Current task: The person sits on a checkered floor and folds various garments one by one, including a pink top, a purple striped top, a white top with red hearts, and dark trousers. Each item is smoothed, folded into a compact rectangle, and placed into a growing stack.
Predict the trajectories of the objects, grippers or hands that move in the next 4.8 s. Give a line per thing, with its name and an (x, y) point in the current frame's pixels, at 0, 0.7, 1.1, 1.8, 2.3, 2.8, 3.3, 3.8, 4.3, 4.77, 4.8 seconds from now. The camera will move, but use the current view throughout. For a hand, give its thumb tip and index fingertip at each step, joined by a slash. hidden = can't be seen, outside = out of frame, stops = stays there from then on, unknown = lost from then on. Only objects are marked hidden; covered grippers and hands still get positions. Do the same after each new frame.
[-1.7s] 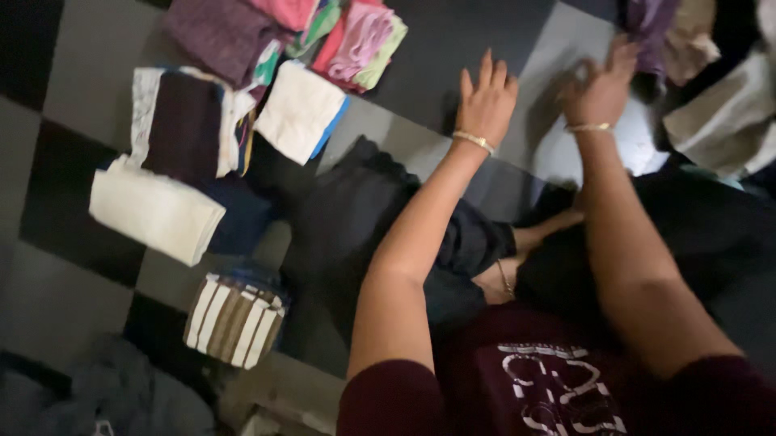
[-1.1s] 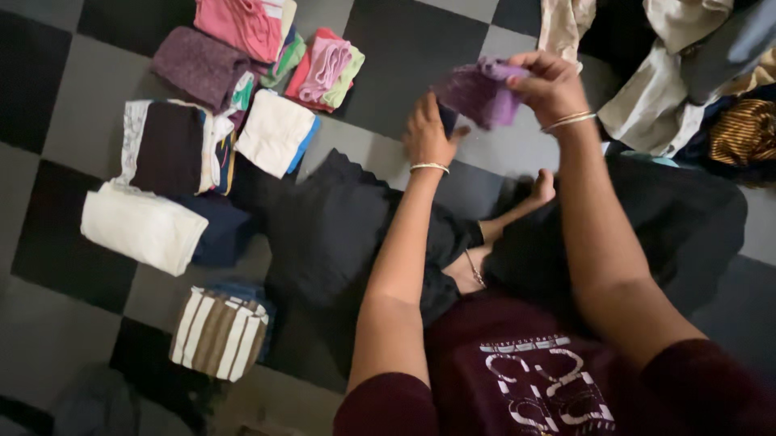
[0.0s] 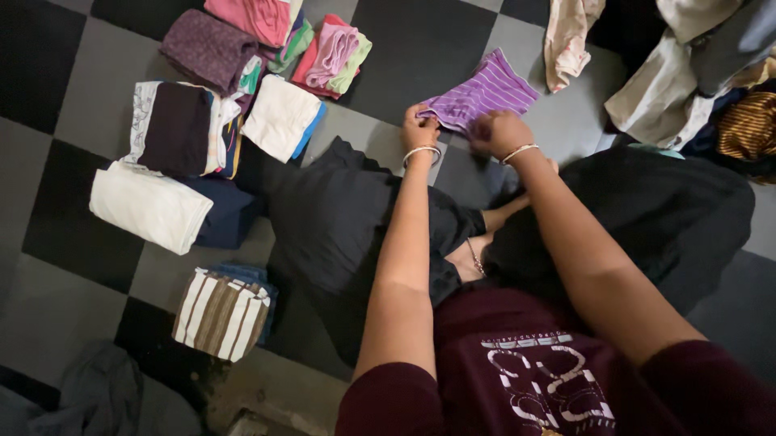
purple striped garment: (483, 94) (473, 93) (471, 83) (484, 47) (463, 106) (492, 96) (484, 102) (490, 101) (484, 107) (481, 102) (479, 100)
left hand: (436, 114)/(422, 105) (433, 96)/(425, 96) (423, 91)/(420, 77) (431, 93)/(437, 80) (422, 128)/(402, 128) (459, 120)/(469, 83) (473, 137)/(473, 115) (463, 138)/(451, 110) (450, 135)/(428, 137) (467, 132)/(455, 136) (466, 125)/(455, 129)
right hand: (475, 140)/(481, 131) (517, 89)/(507, 82) (517, 82)/(515, 67) (551, 76)/(539, 73) (514, 113)/(517, 99) (501, 124)/(507, 98) (518, 100)/(520, 102) (523, 81)/(523, 83) (528, 91)/(521, 88) (513, 120)/(526, 117) (513, 116)/(525, 113)

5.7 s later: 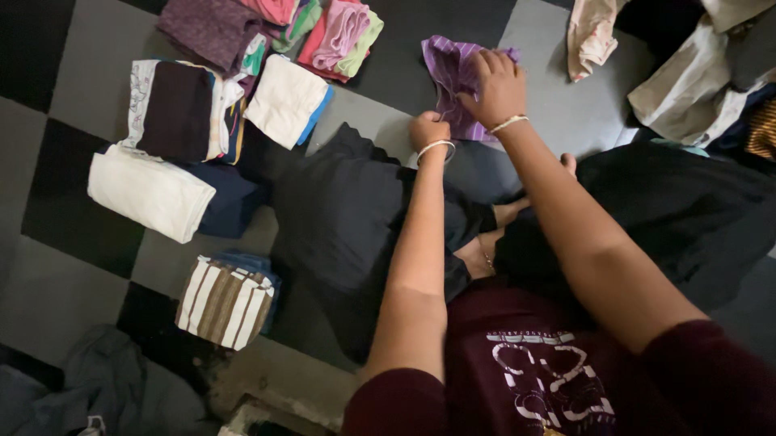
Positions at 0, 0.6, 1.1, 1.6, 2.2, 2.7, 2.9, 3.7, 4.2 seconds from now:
purple striped garment: (461, 82) (490, 122) (486, 135) (485, 47) (477, 72) (477, 83) (451, 82) (446, 86) (478, 97)
left hand: (442, 124)/(440, 118) (443, 114)/(432, 118) (449, 110)/(441, 113) (443, 78)/(442, 73) (482, 127)/(478, 120) (493, 147)/(487, 132) (508, 161)/(500, 148) (519, 166)/(508, 151) (502, 148)/(501, 146)
right hand: (475, 90)/(481, 66) (553, 85)/(554, 74) (519, 97)/(523, 89) (550, 48)/(564, 52) (525, 98)/(528, 101) (525, 83)/(530, 67) (464, 118)/(447, 105) (439, 130)/(434, 123) (503, 119)/(495, 120)

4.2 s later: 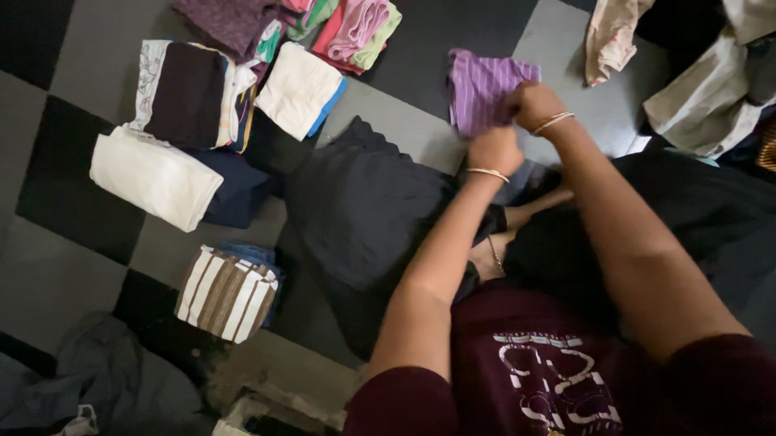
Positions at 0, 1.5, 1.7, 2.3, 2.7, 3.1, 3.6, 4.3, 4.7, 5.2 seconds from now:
left hand: (509, 143)/(507, 141) (457, 109)/(456, 104) (445, 99)/(446, 86) (447, 95)/(449, 91) (452, 90)/(443, 80) (468, 103)/(462, 90) (482, 114)/(468, 78) (469, 112)/(446, 109) (470, 91)/(459, 78) (513, 124)/(499, 91)
right hand: (511, 114)/(504, 115) (538, 110)/(526, 107) (535, 113)/(525, 106) (543, 107)/(530, 104) (537, 110)/(524, 101) (537, 109)/(535, 97) (474, 115)/(484, 80) (525, 75)/(497, 70) (553, 64)/(523, 71) (532, 69)/(527, 60)

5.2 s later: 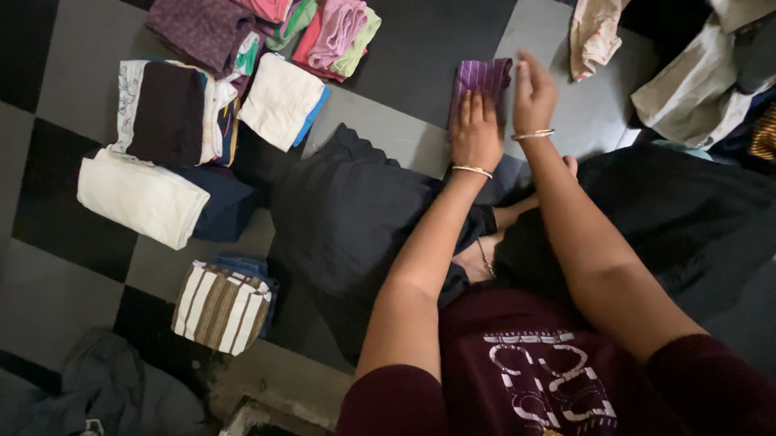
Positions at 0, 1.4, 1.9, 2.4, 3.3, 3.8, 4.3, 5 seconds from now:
purple striped garment: (480, 85) (459, 99) (464, 88) (399, 42) (305, 30) (318, 24) (320, 49) (320, 49)
cream garment with red hearts: (595, 35) (595, 35) (595, 35) (595, 35) (595, 35) (595, 35) (490, 43) (466, 93)
left hand: (501, 125)/(485, 93) (457, 96)/(442, 101) (470, 86)/(468, 87) (392, 45)/(382, 43) (360, 18)/outside (401, 37)/outside (474, 104)/(453, 83) (450, 113)/(444, 103)
right hand: (516, 70)/(512, 60) (490, 92)/(491, 96) (514, 66)/(511, 65) (469, 107)/(480, 76) (459, 123)/(474, 79) (534, 69)/(550, 46) (483, 128)/(483, 123) (503, 94)/(513, 82)

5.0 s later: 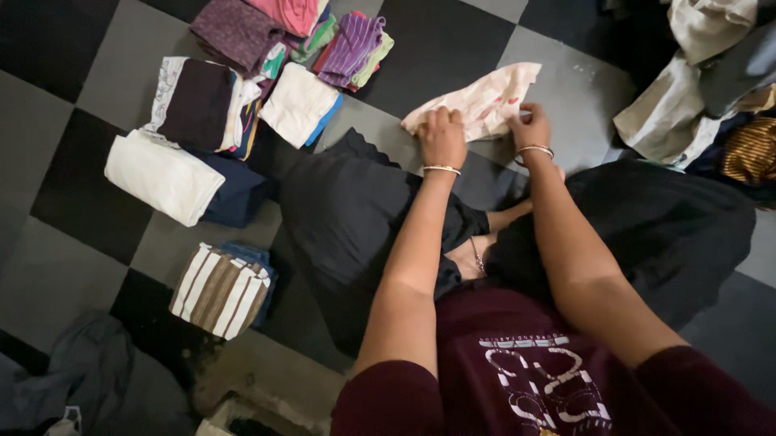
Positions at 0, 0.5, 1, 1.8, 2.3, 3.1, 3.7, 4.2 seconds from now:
cream garment with red hearts: (479, 103) (484, 102) (512, 100) (515, 95) (504, 98) (457, 131) (492, 116) (492, 107)
left hand: (461, 128)/(457, 118) (473, 140)/(468, 120) (499, 103)/(491, 89) (504, 106)/(502, 83) (499, 109)/(495, 91) (480, 113)/(486, 91) (452, 103)/(459, 89) (443, 92)/(441, 70)
right hand: (509, 117)/(519, 107) (509, 105)/(523, 92) (545, 76)/(541, 74) (519, 90)/(534, 63) (519, 91)/(516, 71) (497, 114)/(493, 91) (534, 100)/(535, 86) (549, 95)/(549, 79)

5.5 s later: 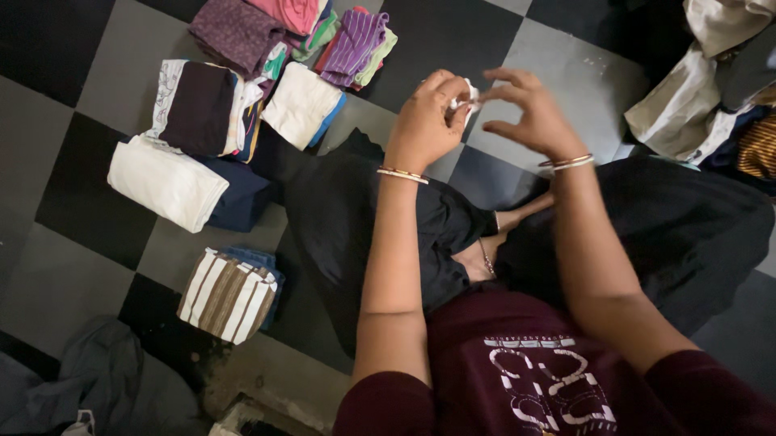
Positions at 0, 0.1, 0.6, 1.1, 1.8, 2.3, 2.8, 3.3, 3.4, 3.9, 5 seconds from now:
cream garment with red hearts: (464, 104) (472, 115) (491, 115) (519, 93) (534, 126) (576, 67) (498, 104) (498, 102) (494, 107) (501, 108) (475, 137)
left hand: (464, 108)/(462, 98) (461, 110)/(460, 102) (463, 109)/(445, 105) (511, 109)/(481, 80) (527, 113)/(544, 110) (543, 82)/(553, 39) (460, 109)/(460, 89) (473, 148)/(453, 96) (474, 151)/(453, 95) (457, 105)/(447, 88) (439, 126)/(424, 132)
right hand: (490, 128)/(489, 105) (483, 126)/(481, 106) (521, 96)/(532, 87) (521, 96)/(532, 72) (572, 73)/(579, 54) (670, 36)/(682, 19) (567, 72)/(561, 60) (462, 102)/(471, 66) (476, 89)/(488, 54) (514, 76)/(504, 23) (503, 157)/(500, 143)

